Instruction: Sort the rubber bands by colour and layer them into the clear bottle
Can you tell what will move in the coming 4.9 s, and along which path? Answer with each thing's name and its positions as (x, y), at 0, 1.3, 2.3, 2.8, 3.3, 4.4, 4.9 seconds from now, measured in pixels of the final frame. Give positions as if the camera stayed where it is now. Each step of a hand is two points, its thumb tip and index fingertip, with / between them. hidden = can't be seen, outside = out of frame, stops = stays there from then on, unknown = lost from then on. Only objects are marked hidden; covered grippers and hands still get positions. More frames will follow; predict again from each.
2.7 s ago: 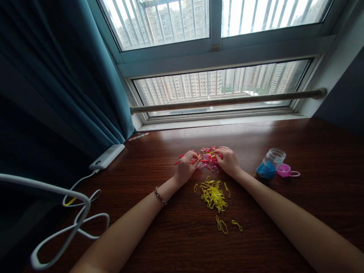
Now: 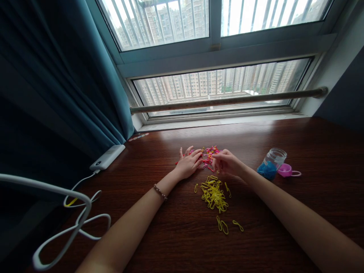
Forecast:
left hand: (203, 161)/(205, 155) (200, 158)/(200, 153) (193, 154)/(194, 153) (194, 156)/(196, 155) (200, 162)/(202, 161) (206, 162)/(207, 151) (206, 162)/(206, 152)
right hand: (214, 155)/(217, 170) (212, 154)/(211, 162) (212, 156)/(217, 170) (206, 171)/(208, 183) (212, 156)/(214, 172) (212, 155)/(209, 154) (211, 157)/(208, 155)

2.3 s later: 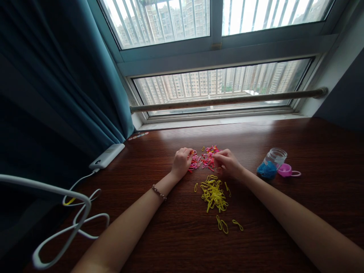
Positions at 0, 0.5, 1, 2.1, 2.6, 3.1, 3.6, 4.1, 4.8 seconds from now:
left hand: (193, 154)/(194, 152) (194, 155)/(196, 154) (200, 161)/(202, 160) (206, 162)/(207, 151) (206, 161)/(206, 151) (199, 159)/(200, 158) (213, 184)/(217, 181) (206, 158)/(208, 150) (209, 155)/(211, 156)
right hand: (213, 156)/(217, 169) (206, 171)/(208, 182) (212, 155)/(214, 171) (212, 155)/(209, 154) (212, 156)/(208, 155) (217, 150)/(215, 150) (223, 148)/(220, 147) (207, 171)/(206, 175) (226, 153)/(223, 153)

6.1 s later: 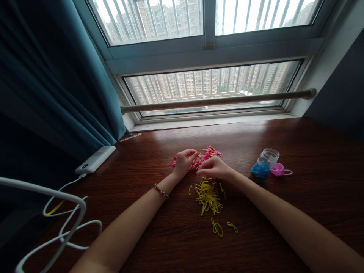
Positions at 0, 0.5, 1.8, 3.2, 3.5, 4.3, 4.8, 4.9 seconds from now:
left hand: (199, 153)/(198, 155) (210, 172)/(209, 174) (199, 157)/(202, 156) (198, 155)/(199, 153) (206, 161)/(208, 161) (213, 168)/(214, 162) (202, 157)/(203, 156) (200, 156)/(201, 155)
right hand: (201, 171)/(201, 175) (207, 155)/(207, 148) (216, 149)/(214, 150) (205, 158)/(203, 163) (219, 150)/(215, 149) (215, 152)/(213, 148) (216, 149)/(216, 143) (216, 149)/(217, 143)

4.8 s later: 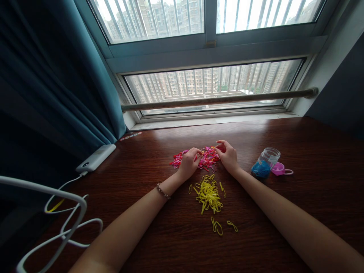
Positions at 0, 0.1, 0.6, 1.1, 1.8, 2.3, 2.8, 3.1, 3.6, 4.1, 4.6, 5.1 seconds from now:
left hand: (202, 156)/(204, 155) (201, 155)/(201, 154) (199, 153)/(201, 152) (215, 182)/(219, 183) (214, 166)/(216, 162) (202, 155)/(202, 154) (198, 152)/(199, 151) (211, 178)/(217, 177) (205, 158)/(208, 156) (183, 167)/(179, 151) (189, 156)/(190, 152) (199, 162)/(204, 157)
right hand: (216, 148)/(217, 142) (216, 148)/(217, 143) (212, 151)/(210, 150) (221, 150)/(216, 147) (223, 151)/(215, 149) (220, 146)/(218, 144) (210, 155)/(205, 155) (217, 148)/(211, 145) (223, 145)/(218, 142) (211, 152)/(206, 149) (214, 151)/(209, 150) (216, 152)/(210, 149)

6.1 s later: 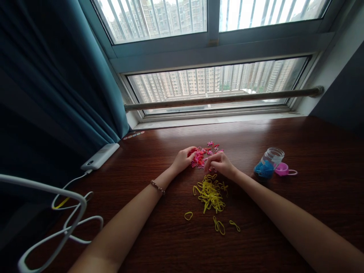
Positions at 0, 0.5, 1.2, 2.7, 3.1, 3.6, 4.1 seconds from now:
left hand: (197, 155)/(198, 148) (196, 153)/(197, 150) (188, 166)/(185, 156) (200, 156)/(199, 147) (202, 160)/(202, 157) (193, 149)/(195, 145) (193, 149)/(195, 146)
right hand: (213, 163)/(207, 170) (219, 151)/(218, 148) (210, 158)/(209, 158) (209, 154)/(204, 150) (207, 162)/(205, 157) (216, 148)/(212, 145) (214, 151)/(211, 143)

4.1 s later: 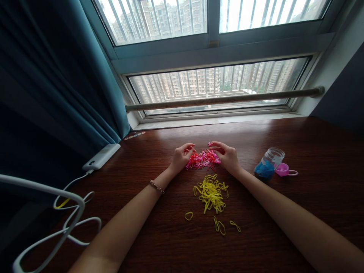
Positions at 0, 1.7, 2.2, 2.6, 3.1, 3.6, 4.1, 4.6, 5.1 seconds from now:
left hand: (194, 149)/(195, 146) (194, 187)/(198, 184) (187, 186)/(191, 185) (190, 207)/(188, 200) (206, 217)/(204, 215) (199, 201)/(204, 175) (207, 198)/(210, 183) (205, 193)/(207, 183) (217, 175)/(216, 180)

